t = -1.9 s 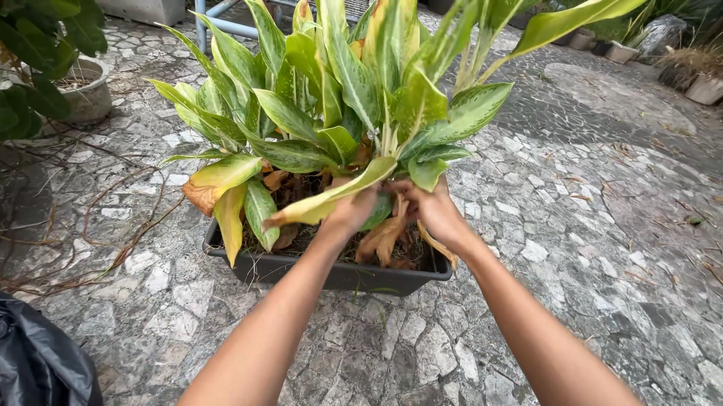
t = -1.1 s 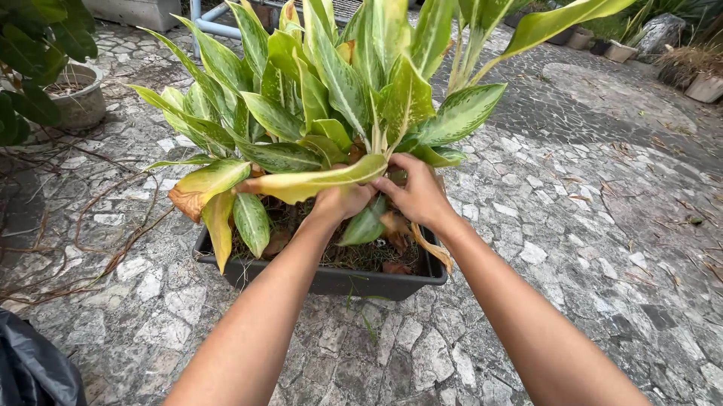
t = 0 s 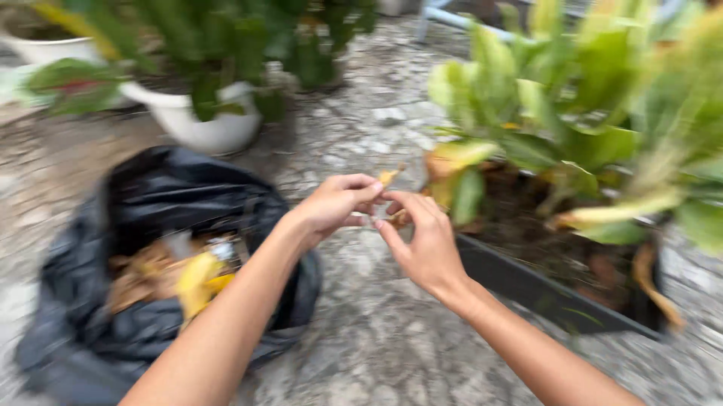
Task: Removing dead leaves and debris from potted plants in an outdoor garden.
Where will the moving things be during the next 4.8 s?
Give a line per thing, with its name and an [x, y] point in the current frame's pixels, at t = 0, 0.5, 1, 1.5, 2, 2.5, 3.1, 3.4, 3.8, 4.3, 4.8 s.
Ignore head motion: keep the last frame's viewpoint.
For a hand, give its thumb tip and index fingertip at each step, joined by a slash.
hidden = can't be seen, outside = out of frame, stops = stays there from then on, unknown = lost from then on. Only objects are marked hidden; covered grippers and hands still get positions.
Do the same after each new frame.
black plastic garbage bag: [169, 276] [182, 285] [277, 265] [319, 274] [299, 286] [322, 275] [319, 279] [322, 274] [363, 245] stops
withered tan leaf: [392, 201] [217, 250] [293, 226] [329, 249] hidden hidden hidden hidden hidden hidden hidden
long dried yellow-orange leaf: [653, 288] [653, 288] [653, 288] [653, 288] [653, 288] [653, 288] [653, 288] [653, 288] [653, 288] [653, 288] [635, 291]
left hand: [382, 186]/[387, 196] [177, 262]/[167, 254] [272, 224]/[269, 217] [318, 245]/[315, 234] [265, 313]/[275, 242] [339, 215]/[339, 190] [283, 239]/[285, 219] [278, 241]/[280, 221] [411, 220]/[408, 215] [660, 309]/[665, 303] [645, 217]/[673, 198]
right hand: [380, 225]/[385, 199] [293, 265]/[307, 233] [421, 247]/[427, 239] [422, 295]/[424, 243] [381, 302]/[365, 260] [367, 383]/[360, 330] [367, 341]/[365, 299] [390, 342]/[383, 296] [499, 268]/[501, 273] [668, 282]/[668, 274] [633, 243]/[618, 225]

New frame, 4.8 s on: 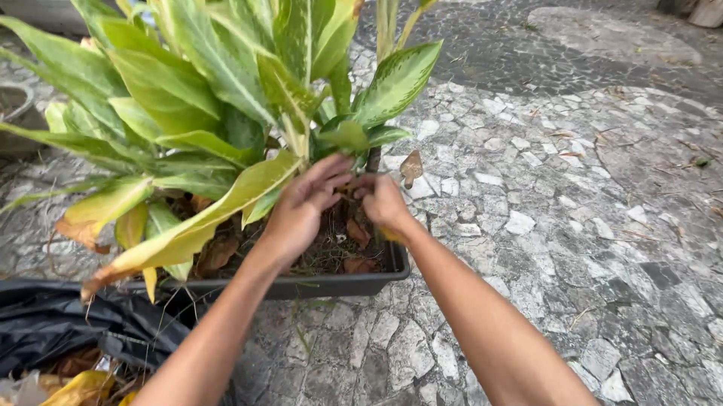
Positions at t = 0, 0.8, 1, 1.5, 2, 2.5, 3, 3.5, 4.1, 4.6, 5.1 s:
long dried yellow-orange leaf: [390, 233] [391, 238] [393, 241] [401, 242] [410, 242] [378, 366] outside outside outside stops
left hand: [327, 182]/[343, 154] [351, 173]/[353, 172] [358, 168]/[362, 170] [358, 168]/[360, 166] [352, 171]/[354, 162] [304, 243]/[329, 240] outside [40, 321]/[66, 316] [326, 251]/[336, 241] [295, 242]/[311, 231] [286, 249]/[300, 239]
right hand: [368, 194]/[354, 183] [358, 195]/[351, 189] [355, 204]/[349, 198] [335, 209]/[354, 201] [350, 211]/[353, 216] [304, 288]/[294, 295] outside [127, 330]/[122, 330] [380, 261]/[380, 252] [355, 201]/[364, 198] [357, 208]/[360, 216]

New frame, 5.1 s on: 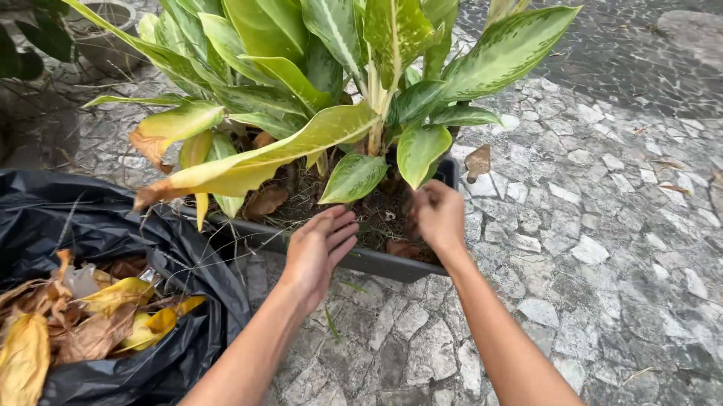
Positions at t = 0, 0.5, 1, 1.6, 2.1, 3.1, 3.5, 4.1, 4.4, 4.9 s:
small brown dead leaf: [411, 220] [136, 309] hidden hidden hidden hidden hidden hidden hidden hidden
bunch of dry grass and twigs: [378, 231] [378, 231] [378, 231] [378, 231] [342, 234] [342, 253] [112, 209] hidden hidden hidden
left hand: [328, 214]/[344, 207] outside/[32, 216] outside/[36, 245] [297, 196]/[314, 198] [287, 197]/[302, 196] [330, 284]/[307, 190] [75, 239]/[100, 245] [93, 278]/[89, 248] [266, 280]/[253, 210] [321, 237]/[321, 213]
right hand: [411, 189]/[411, 199] [181, 280]/[177, 286] [141, 293]/[141, 295] [402, 245]/[390, 211] [350, 239]/[342, 230] [355, 228]/[355, 240] [88, 175]/[108, 201] [188, 343]/[193, 328] [396, 280]/[387, 253] [338, 238]/[327, 238]

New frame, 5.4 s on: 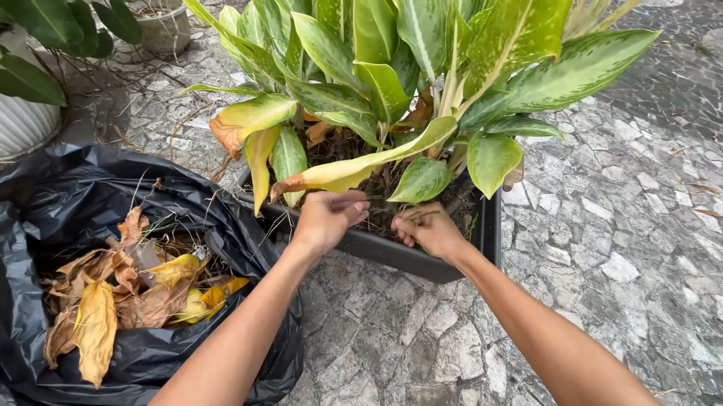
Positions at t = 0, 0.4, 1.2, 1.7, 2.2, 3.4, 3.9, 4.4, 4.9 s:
black plastic garbage bag: [136, 282] [136, 282] [136, 282] [136, 282] [136, 282] [136, 282] [144, 306] [135, 309] [127, 304]
tuft of green weeds and dry roots: [416, 217] [434, 214] [402, 221] [425, 223] [486, 227] [169, 260] hidden hidden hidden
left hand: [361, 207]/[364, 194] [404, 232]/[408, 215] [380, 213]/[382, 202] [377, 206]/[383, 199] [376, 195]/[388, 198] [193, 298]/[182, 292] [233, 272]/[227, 249] [227, 254]/[200, 229] [249, 226]/[253, 227]
right hand: [396, 224]/[393, 228] [415, 212]/[410, 214] [390, 228]/[385, 221] [419, 210]/[410, 220] [502, 206]/[510, 219] [254, 293]/[244, 282] [301, 295]/[304, 275] [287, 298]/[294, 288] [286, 280]/[292, 268]

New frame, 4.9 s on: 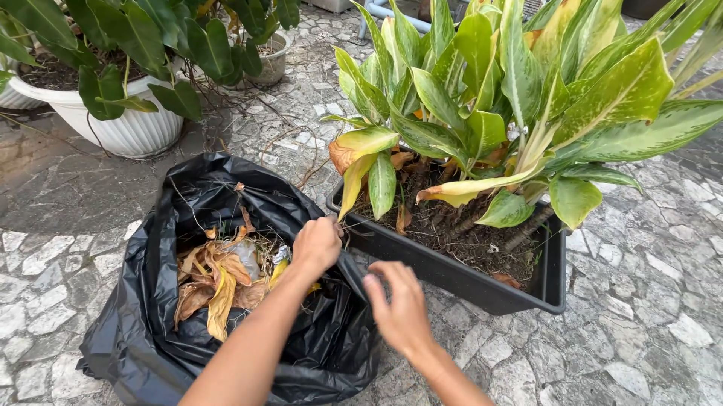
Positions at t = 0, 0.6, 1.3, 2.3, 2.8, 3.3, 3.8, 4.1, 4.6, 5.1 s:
clump of dry stems with a brown leaf: [403, 218] [403, 218] [364, 196] [397, 196] [274, 204] [274, 283] [296, 288] hidden hidden hidden
handful of dry grass: hidden hidden hidden hidden hidden hidden [368, 203] [390, 206] [409, 204] [394, 213]
left hand: [330, 232]/[332, 234] [353, 230]/[337, 235] [337, 175]/[338, 169] [314, 200]/[304, 172] [226, 198]/[232, 194] [239, 226]/[232, 185] [292, 243]/[294, 225] [365, 201]/[322, 174] [298, 195]/[308, 194] [243, 203]/[276, 210]
right hand: [369, 279]/[373, 271] [381, 188]/[359, 160] [356, 211]/[353, 207] [423, 169]/[432, 187] [302, 169]/[316, 182] [288, 297]/[281, 276] [393, 234]/[389, 225] [406, 217]/[376, 195] [395, 213]/[392, 214] [393, 199]/[395, 211]

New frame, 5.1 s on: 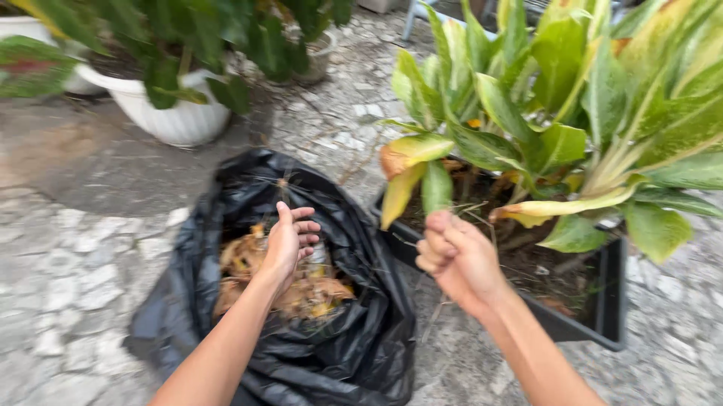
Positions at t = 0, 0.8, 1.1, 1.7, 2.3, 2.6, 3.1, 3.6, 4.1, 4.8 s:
small white scrap: [542, 270] [542, 270] [542, 270] [542, 270] [515, 269] [374, 255] hidden hidden hidden hidden
left hand: [282, 204]/[313, 213] [353, 226]/[366, 235] [507, 261]/[507, 257] [505, 273]/[506, 258] [367, 215]/[358, 202] [246, 250]/[252, 238] [275, 257]/[292, 249] [521, 254]/[524, 258] [497, 245]/[497, 248] [496, 261]/[489, 259]
right hand: [443, 216]/[444, 229] [420, 281]/[408, 255] [605, 302]/[596, 273] [542, 278]/[544, 264] [516, 278]/[520, 271] [379, 262]/[379, 251] [440, 282]/[434, 267] [582, 310]/[570, 277] [550, 272]/[546, 271] [543, 256]/[524, 260]

